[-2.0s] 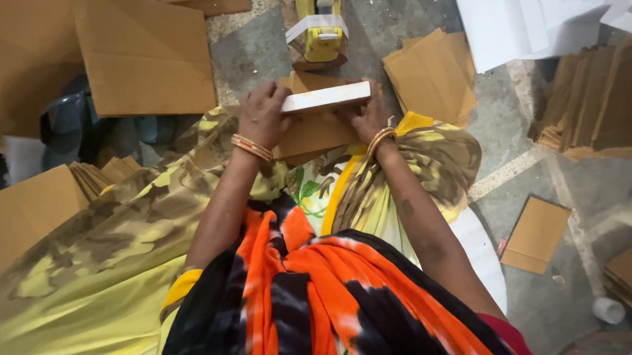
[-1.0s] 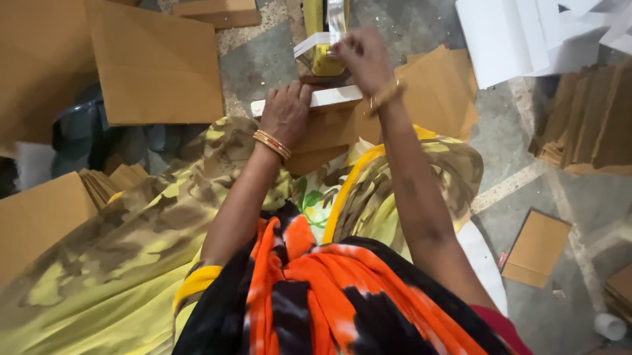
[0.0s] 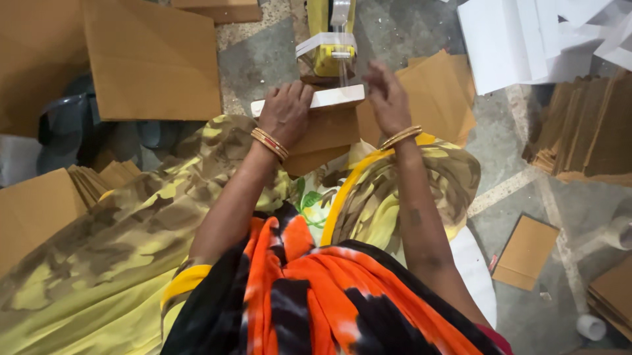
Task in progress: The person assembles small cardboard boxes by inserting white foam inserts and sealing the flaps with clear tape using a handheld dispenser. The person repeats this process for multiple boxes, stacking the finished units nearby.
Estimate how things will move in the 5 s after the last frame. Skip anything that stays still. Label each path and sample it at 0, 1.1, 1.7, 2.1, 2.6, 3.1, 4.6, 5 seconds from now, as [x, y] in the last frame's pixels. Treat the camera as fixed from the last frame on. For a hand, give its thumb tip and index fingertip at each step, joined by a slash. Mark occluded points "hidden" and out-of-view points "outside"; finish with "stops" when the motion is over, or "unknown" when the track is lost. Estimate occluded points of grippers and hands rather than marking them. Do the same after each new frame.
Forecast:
white and brown cardboard box: [316, 110] [327, 129] [352, 122] [356, 112] [370, 107] [368, 106] [359, 137] [348, 110]
left hand: [307, 104]/[307, 93] [326, 130]/[325, 111] [301, 112]/[306, 99] [306, 104]/[313, 92] [338, 112]/[330, 87] [332, 113]/[327, 89] [319, 139]/[321, 115] [331, 128]/[316, 92]
right hand: [367, 87]/[367, 62] [361, 104]/[364, 87] [398, 74]/[383, 54] [339, 101]/[338, 98] [336, 122]/[332, 113] [356, 90]/[368, 65] [322, 106]/[342, 84] [369, 123]/[368, 98]

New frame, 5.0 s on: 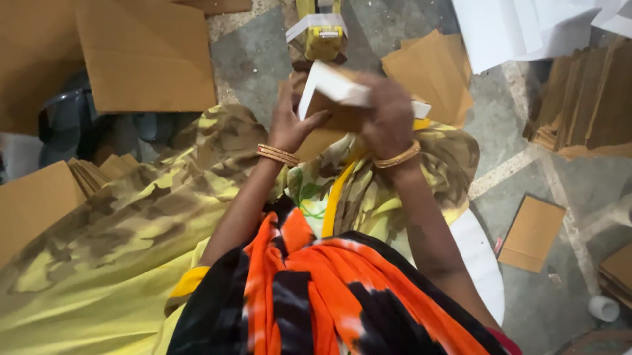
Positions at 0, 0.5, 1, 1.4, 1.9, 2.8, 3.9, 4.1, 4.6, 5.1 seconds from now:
white and brown cardboard box: [341, 99] [308, 107] [313, 105] [313, 99] [314, 104] [323, 135] [350, 115] [360, 107] [365, 99] [361, 101]
left hand: [326, 118]/[309, 82] [297, 101]/[298, 80] [304, 98]/[303, 80] [302, 97]/[303, 81] [302, 100]/[303, 81] [316, 127]/[320, 112] [304, 115]/[309, 93] [309, 104]/[313, 83] [334, 100]/[320, 79] [326, 107]/[318, 77]
right hand: [362, 110]/[359, 85] [372, 115]/[386, 98] [334, 29]/[333, 35] [342, 114]/[339, 111] [365, 88]/[363, 65] [351, 114]/[346, 92] [333, 43]/[332, 45] [327, 114]/[324, 108] [327, 116]/[325, 112] [338, 67]/[352, 27]

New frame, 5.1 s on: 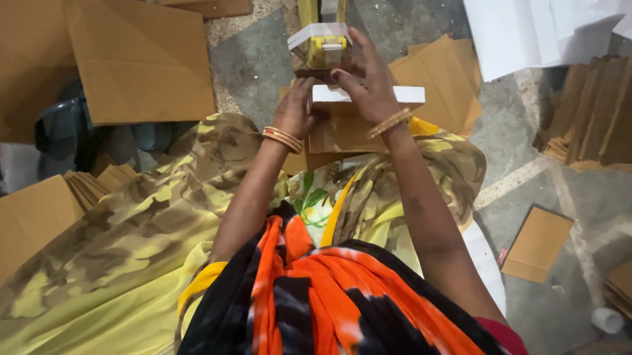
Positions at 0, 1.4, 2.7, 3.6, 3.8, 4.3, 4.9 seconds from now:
white and brown cardboard box: [361, 108] [350, 140] hidden hidden hidden hidden hidden
white folded insert: hidden hidden [388, 80] [478, 79] [475, 80] [469, 84] [431, 87]
square brown cardboard sheet: hidden hidden [330, 129] [317, 115] [316, 120] [316, 129] [313, 128]
left hand: [326, 114]/[318, 83] [326, 149]/[317, 127] [311, 122]/[311, 89] [276, 128]/[277, 102] [275, 131]/[276, 108] [260, 126]/[271, 114] [276, 120]/[270, 96]
right hand: [338, 75]/[352, 35] [358, 93]/[365, 72] [431, 118]/[451, 101] [472, 121]/[478, 103] [470, 122]/[478, 102] [465, 120]/[473, 99] [445, 122]/[452, 102]

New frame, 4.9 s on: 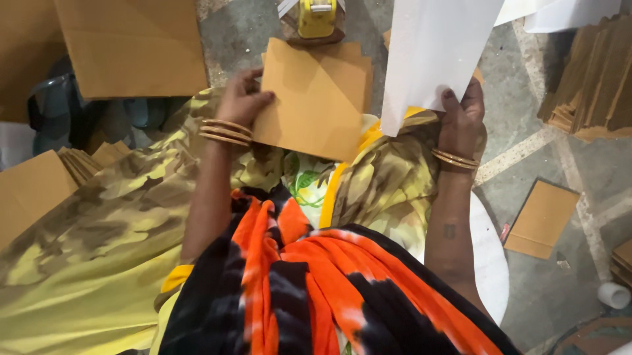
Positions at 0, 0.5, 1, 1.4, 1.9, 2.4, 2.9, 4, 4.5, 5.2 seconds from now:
white folded insert: [434, 54] [328, 116] [320, 124] [327, 119] [317, 90] [318, 87] [322, 87] [357, 64] [322, 73] [323, 73]
square brown cardboard sheet: [312, 101] [325, 65] [328, 66] [316, 66] hidden hidden hidden hidden hidden hidden
creased brown cardboard sheet: hidden [438, 54] [438, 54] [438, 54] [438, 54] [438, 54] [435, 50] [310, 95] [309, 102] [324, 98]
loose pile of brown cardboard sheets: [439, 56] [439, 56] [439, 56] [439, 56] [439, 56] [439, 56] [439, 56] [439, 56] [439, 56] [439, 43]
left hand: [273, 91]/[267, 66] [297, 62]/[302, 45] [317, 85]/[315, 65] [319, 118]/[323, 93] [296, 82]/[279, 48] [307, 84]/[297, 57] [307, 85]/[296, 60] [291, 71]/[288, 65] [306, 102]/[299, 72] [295, 92]/[287, 74]
right hand: [448, 91]/[456, 70] [382, 123]/[373, 101] [366, 117]/[348, 99] [354, 101]/[376, 59] [340, 84]/[358, 54] [351, 83]/[358, 57] [409, 88]/[432, 49] [320, 146]/[308, 133] [316, 145]/[294, 111] [438, 63]/[480, 45]

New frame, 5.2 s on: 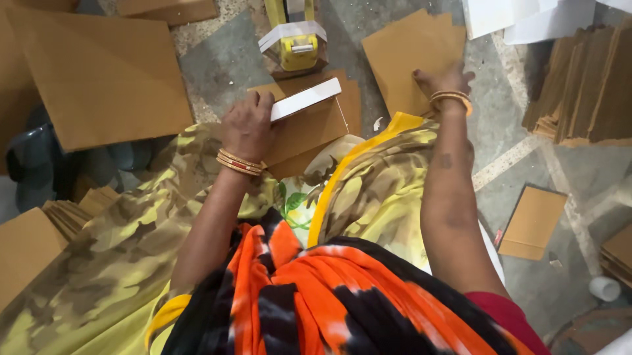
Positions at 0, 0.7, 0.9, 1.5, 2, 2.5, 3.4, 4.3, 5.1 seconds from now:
white folded insert: [304, 100] [304, 98] [301, 102] [291, 99] [286, 94] [290, 93] [293, 105] [295, 110] [323, 104]
creased brown cardboard sheet: [306, 130] [307, 129] [299, 135] [298, 130] [291, 126] [297, 125] [302, 134] [306, 142] [318, 139]
loose pile of brown cardboard sheets: [415, 59] [376, 57] stops
left hand: [279, 120]/[269, 104] [282, 120]/[273, 100] [283, 120]/[275, 97] [274, 104]/[273, 92] [273, 99]/[271, 87] [274, 106]/[274, 92] [277, 112]/[280, 98] [288, 121]/[286, 108] [273, 117]/[275, 100]
right hand: [416, 77]/[454, 58] [350, 87]/[368, 50] [325, 107]/[318, 78] [327, 76]/[325, 62] [319, 100]/[319, 101] [335, 103]/[337, 95] [318, 83]/[324, 37] [327, 124]/[332, 101] [332, 32]/[330, 37]

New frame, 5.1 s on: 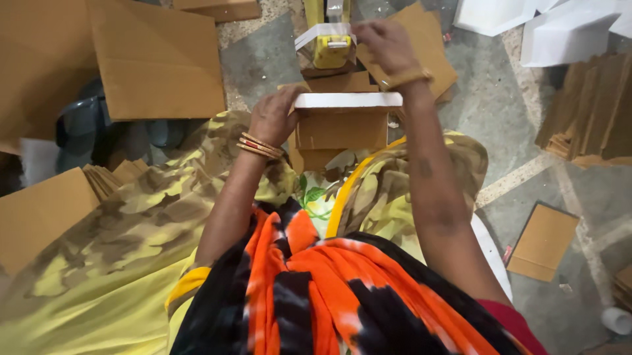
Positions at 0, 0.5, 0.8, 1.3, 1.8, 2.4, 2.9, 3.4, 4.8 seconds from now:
white folded insert: [348, 100] [363, 87] [365, 89] [366, 92] [364, 108] [362, 119] [363, 118] [350, 71] [323, 88]
creased brown cardboard sheet: [342, 129] [360, 117] [369, 119] [346, 123] [344, 136] [345, 147] [339, 149] [361, 104] [324, 121]
left hand: [298, 108]/[302, 91] [314, 98]/[316, 79] [332, 104]/[323, 84] [320, 110]/[315, 81] [324, 119]/[318, 99] [327, 136]/[332, 108] [314, 134]/[316, 109] [323, 109]/[319, 77] [301, 101]/[309, 78]
right hand: [364, 31]/[361, 36] [328, 120]/[326, 117] [331, 118]/[328, 111] [350, 86]/[361, 66] [330, 88]/[349, 34] [326, 95]/[338, 55] [331, 134]/[329, 101] [385, 108]/[387, 92] [355, 100]/[361, 92]

